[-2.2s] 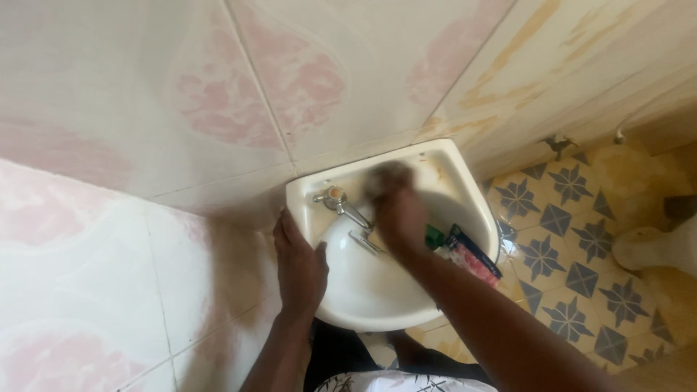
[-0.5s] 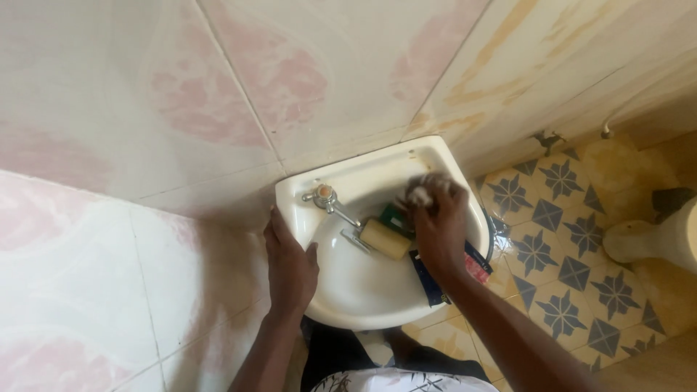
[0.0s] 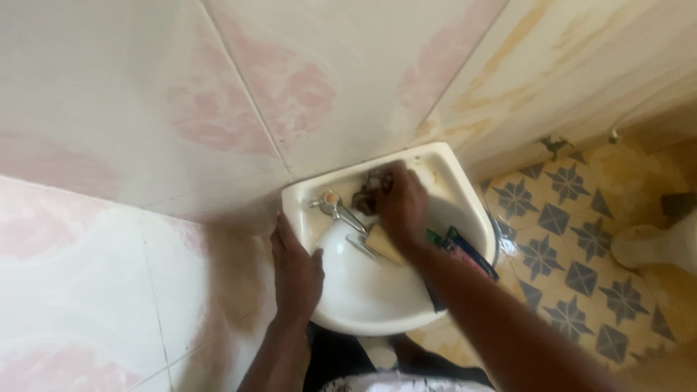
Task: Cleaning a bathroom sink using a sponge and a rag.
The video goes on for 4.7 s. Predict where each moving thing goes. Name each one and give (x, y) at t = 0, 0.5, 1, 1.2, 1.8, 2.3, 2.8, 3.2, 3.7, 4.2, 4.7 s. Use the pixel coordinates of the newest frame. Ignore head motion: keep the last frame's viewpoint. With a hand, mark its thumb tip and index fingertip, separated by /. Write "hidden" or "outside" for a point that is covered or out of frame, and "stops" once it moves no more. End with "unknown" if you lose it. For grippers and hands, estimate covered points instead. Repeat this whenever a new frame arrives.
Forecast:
brown and white striped rag: (372, 191) (413, 174) (345, 189) (329, 189) (336, 192) (381, 256) (310, 231) (317, 212) (331, 225) (341, 228) (335, 226)
left hand: (321, 252)/(276, 214) (317, 251)/(274, 212) (319, 251)/(276, 214) (319, 253)/(276, 216) (319, 253)/(275, 215) (317, 250)/(273, 212) (301, 249)/(289, 234) (344, 233)/(318, 207) (322, 221)/(316, 212) (331, 230)/(318, 211) (324, 227)/(269, 199)
right hand: (379, 183)/(389, 172) (416, 165)/(414, 167) (342, 189)/(344, 183) (340, 191)/(340, 182) (331, 221)/(340, 204) (386, 244)/(378, 247) (330, 241)/(334, 222) (370, 264)/(361, 253) (385, 267)/(374, 262) (388, 262)/(377, 257) (400, 262)/(389, 257)

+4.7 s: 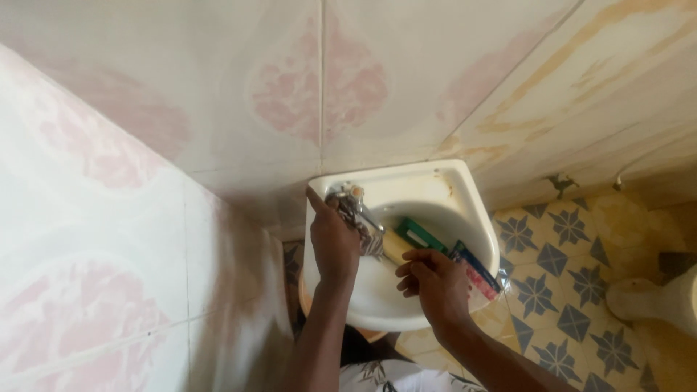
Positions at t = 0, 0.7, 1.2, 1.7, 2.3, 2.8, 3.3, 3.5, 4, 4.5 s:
brown and white striped rag: (359, 223) (360, 231) (365, 243) (358, 227) (367, 234) (367, 231) (365, 230) (367, 236) (362, 228) (365, 221)
left hand: (349, 222)/(304, 189) (349, 222)/(333, 200) (360, 226)/(360, 246) (334, 215)/(332, 213) (349, 215)/(346, 208) (350, 215)/(349, 218) (354, 231)/(349, 225) (343, 232)/(340, 218) (324, 239)/(314, 208) (325, 245)/(318, 211)
right hand: (417, 264)/(405, 258) (411, 273)/(398, 268) (411, 274)/(399, 269) (420, 273)/(408, 268) (413, 275)/(401, 270) (403, 278)/(392, 273) (364, 285)/(364, 246) (332, 273)/(347, 227) (308, 254)/(333, 221) (328, 248)/(356, 212)

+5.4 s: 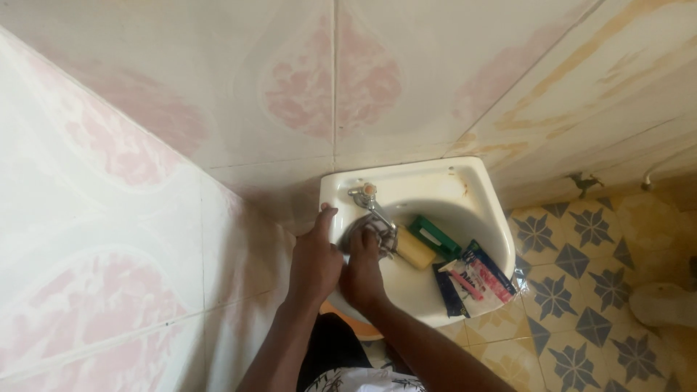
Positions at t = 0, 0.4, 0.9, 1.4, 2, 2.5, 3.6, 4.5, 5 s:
brown and white striped rag: (370, 232) (364, 230) (362, 214) (356, 212) (365, 248) (411, 216) (381, 209) (406, 202) (398, 207)
left hand: (328, 248)/(333, 211) (328, 242)/(333, 209) (328, 240)/(335, 211) (322, 242)/(333, 209) (325, 244)/(331, 212) (347, 253)/(336, 215) (346, 211)/(350, 196) (357, 203)/(358, 197) (351, 207)/(353, 193)
right hand: (337, 262)/(343, 233) (334, 264)/(345, 220) (330, 235)/(350, 200) (337, 251)/(352, 209) (340, 276)/(344, 254) (422, 181)/(417, 177) (387, 189)/(373, 171) (433, 235)/(422, 230) (433, 236)/(424, 232)

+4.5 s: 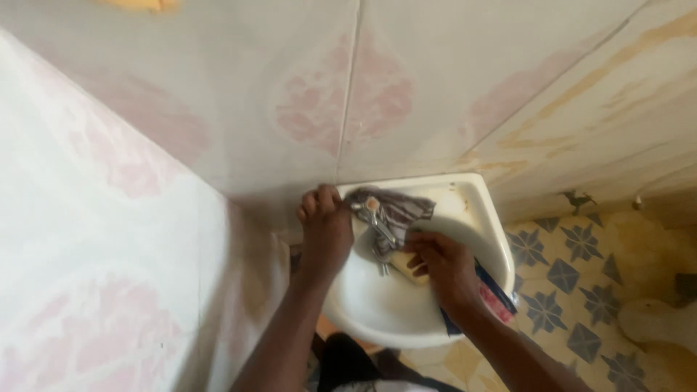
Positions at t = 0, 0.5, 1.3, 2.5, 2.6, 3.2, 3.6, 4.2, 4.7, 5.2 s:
brown and white striped rag: (394, 215) (386, 220) (374, 232) (369, 235) (367, 235) (370, 240) (394, 231) (388, 224) (398, 222) (401, 218)
left hand: (343, 217)/(345, 210) (338, 220)/(339, 206) (348, 212)/(351, 206) (334, 233)/(318, 208) (332, 228)/(316, 205) (335, 230)/(319, 207) (349, 249)/(317, 212) (365, 279)/(337, 215) stops
right hand: (421, 248)/(411, 243) (422, 249)/(412, 245) (362, 207)/(348, 196) (374, 210)/(361, 201) (373, 211)/(365, 202) (383, 211)/(380, 209) (417, 204)/(416, 204) (407, 195)/(407, 193) (417, 200)/(413, 194) (421, 204)/(413, 192)

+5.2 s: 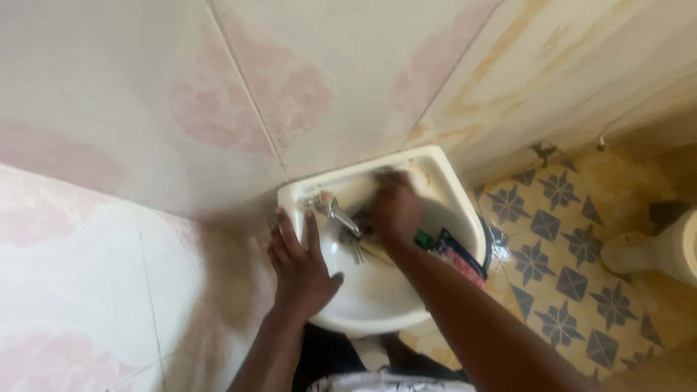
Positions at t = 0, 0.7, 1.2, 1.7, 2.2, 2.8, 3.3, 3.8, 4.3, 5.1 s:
brown and white striped rag: (372, 205) (366, 210) (364, 216) (394, 217) (387, 192) (383, 199) (378, 202) (367, 204) (367, 202) (359, 204)
right hand: (390, 187)/(382, 176) (383, 201)/(379, 186) (373, 203)/(373, 189) (436, 200)/(430, 202) (380, 188)/(387, 176) (380, 200)/(377, 189) (375, 194)/(384, 187) (382, 202)/(383, 192) (381, 202)/(388, 188) (371, 214)/(372, 200)

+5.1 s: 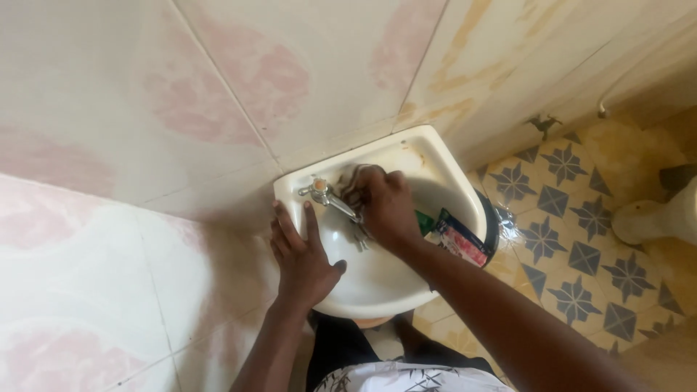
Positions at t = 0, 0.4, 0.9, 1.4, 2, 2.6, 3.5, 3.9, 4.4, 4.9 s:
brown and white striped rag: (352, 189) (364, 187) (356, 182) (364, 182) (363, 182) (350, 186) (371, 175) (376, 181) (386, 181) (386, 187)
right hand: (365, 198)/(364, 184) (378, 194)/(384, 175) (371, 189)/(368, 172) (370, 176)/(368, 175) (371, 183)/(365, 178) (370, 180)/(367, 179) (375, 184)/(373, 172) (392, 200)/(400, 164) (400, 206)/(413, 167) (404, 205)/(410, 164)

